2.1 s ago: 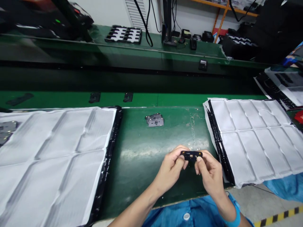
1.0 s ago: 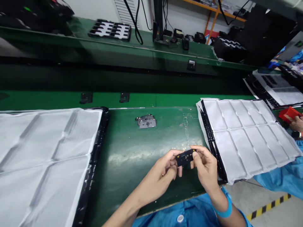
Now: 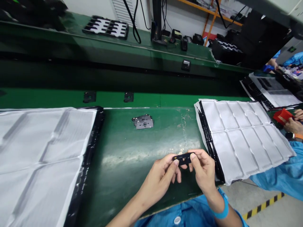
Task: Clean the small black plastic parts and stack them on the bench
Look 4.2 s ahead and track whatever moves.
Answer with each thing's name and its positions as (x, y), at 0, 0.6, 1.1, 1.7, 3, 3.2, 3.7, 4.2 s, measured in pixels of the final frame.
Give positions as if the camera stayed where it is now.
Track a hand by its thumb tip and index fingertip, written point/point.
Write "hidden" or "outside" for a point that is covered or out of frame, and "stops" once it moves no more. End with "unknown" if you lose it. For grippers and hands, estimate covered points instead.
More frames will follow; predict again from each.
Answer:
small black plastic plate: (184, 159) (182, 160) (181, 169) (179, 187) (157, 155) (144, 127) (142, 119) (146, 121)
left hand: (181, 159)/(183, 168) (178, 157)/(180, 169) (178, 166)/(179, 177) (176, 190)/(177, 197) (152, 152)/(152, 154) (141, 129)/(139, 129) (142, 128)/(140, 119) (147, 128)/(144, 123)
right hand: (191, 153)/(187, 154) (189, 155)/(185, 156) (189, 165)/(184, 163) (188, 181)/(183, 176) (172, 162)/(172, 150) (163, 149)/(161, 136) (146, 126)/(140, 114) (147, 128)/(149, 125)

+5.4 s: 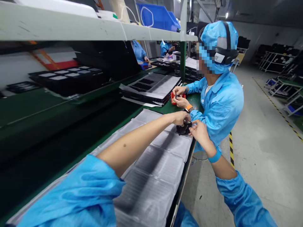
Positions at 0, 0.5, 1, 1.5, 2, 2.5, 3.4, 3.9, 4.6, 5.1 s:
left hand: (186, 126)/(189, 123) (180, 135)/(184, 127) (175, 134)/(182, 128) (178, 130)/(177, 131) (181, 134)/(181, 136) (176, 126)/(178, 127) (175, 127)/(176, 129) (182, 132)/(181, 135) (183, 134)/(182, 136) (181, 131)/(181, 133)
right hand: (188, 128)/(188, 123) (190, 128)/(191, 126) (190, 131)/(186, 130) (194, 132)/(189, 131) (187, 133)/(186, 129) (181, 136)/(182, 124) (182, 121)/(183, 119) (185, 124)/(185, 121) stops

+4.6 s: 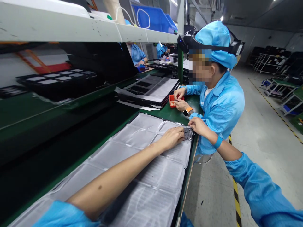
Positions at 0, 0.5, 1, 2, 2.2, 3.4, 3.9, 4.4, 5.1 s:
left hand: (184, 138)/(183, 140) (181, 135)/(181, 136) (175, 131)/(173, 129) (181, 136)/(177, 139) (155, 168)/(149, 183) unknown
right hand: (186, 126)/(186, 122) (186, 126)/(187, 123) (189, 124)/(189, 121) (197, 139)/(208, 147) (196, 175)/(211, 186) outside outside outside unknown

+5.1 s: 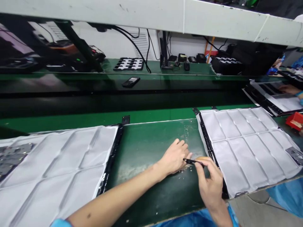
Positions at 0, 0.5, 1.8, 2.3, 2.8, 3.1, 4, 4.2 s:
small black plastic plate: (194, 163) (202, 162) (221, 173) (220, 171) (221, 170) (225, 170) (216, 174) (198, 175)
pile of tiny brass-colored bits: (187, 168) (186, 164) hidden (192, 170) (191, 170) (190, 165) (192, 162) (192, 162)
left hand: (190, 154)/(185, 157) (194, 130)/(194, 118) (195, 165)/(192, 147) (189, 172)/(198, 158) (199, 170)/(194, 150) (191, 170)/(187, 151) (189, 140)/(193, 138) (181, 155)/(187, 151)
right hand: (199, 163)/(194, 165) (204, 166)/(199, 169) (225, 172)/(221, 172) (225, 170)/(221, 172) (225, 170)/(221, 172) (228, 171)/(225, 172) (222, 171)/(218, 173) (205, 170)/(201, 171)

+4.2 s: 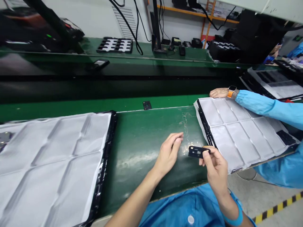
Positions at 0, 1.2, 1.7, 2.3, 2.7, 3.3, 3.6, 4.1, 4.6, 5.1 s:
small black plastic plate: (199, 152) (175, 151) (183, 147) (187, 144) (188, 144) (188, 146) (189, 146) (192, 145) (194, 143) (191, 146)
left hand: (181, 138)/(186, 135) (169, 152)/(170, 165) (179, 144)/(183, 150) (182, 139)/(187, 145) (182, 140)/(190, 145) (182, 141)/(188, 147) (183, 143)/(190, 147) (186, 142)/(193, 147) (185, 148)/(189, 142) (189, 144)/(189, 156)
right hand: (204, 150)/(201, 152) (181, 150)/(175, 153) (189, 146)/(185, 148) (192, 147)/(187, 146) (193, 148)/(188, 147) (192, 149)/(188, 149) (194, 149)/(189, 148) (196, 148)/(192, 148) (201, 144)/(197, 138) (198, 143)/(192, 146)

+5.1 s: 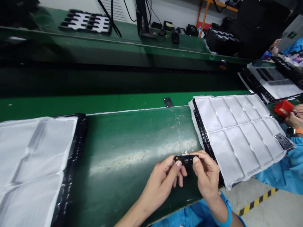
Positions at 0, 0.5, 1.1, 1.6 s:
small black plastic plate: (186, 160) (184, 162) (180, 164) (180, 167)
left hand: (183, 160)/(184, 173) (181, 165)/(180, 182) (174, 161)/(176, 173) (172, 159)/(173, 173)
right hand: (195, 157)/(188, 159) (192, 157)/(189, 164) (188, 160)/(185, 167) (186, 165)/(180, 166)

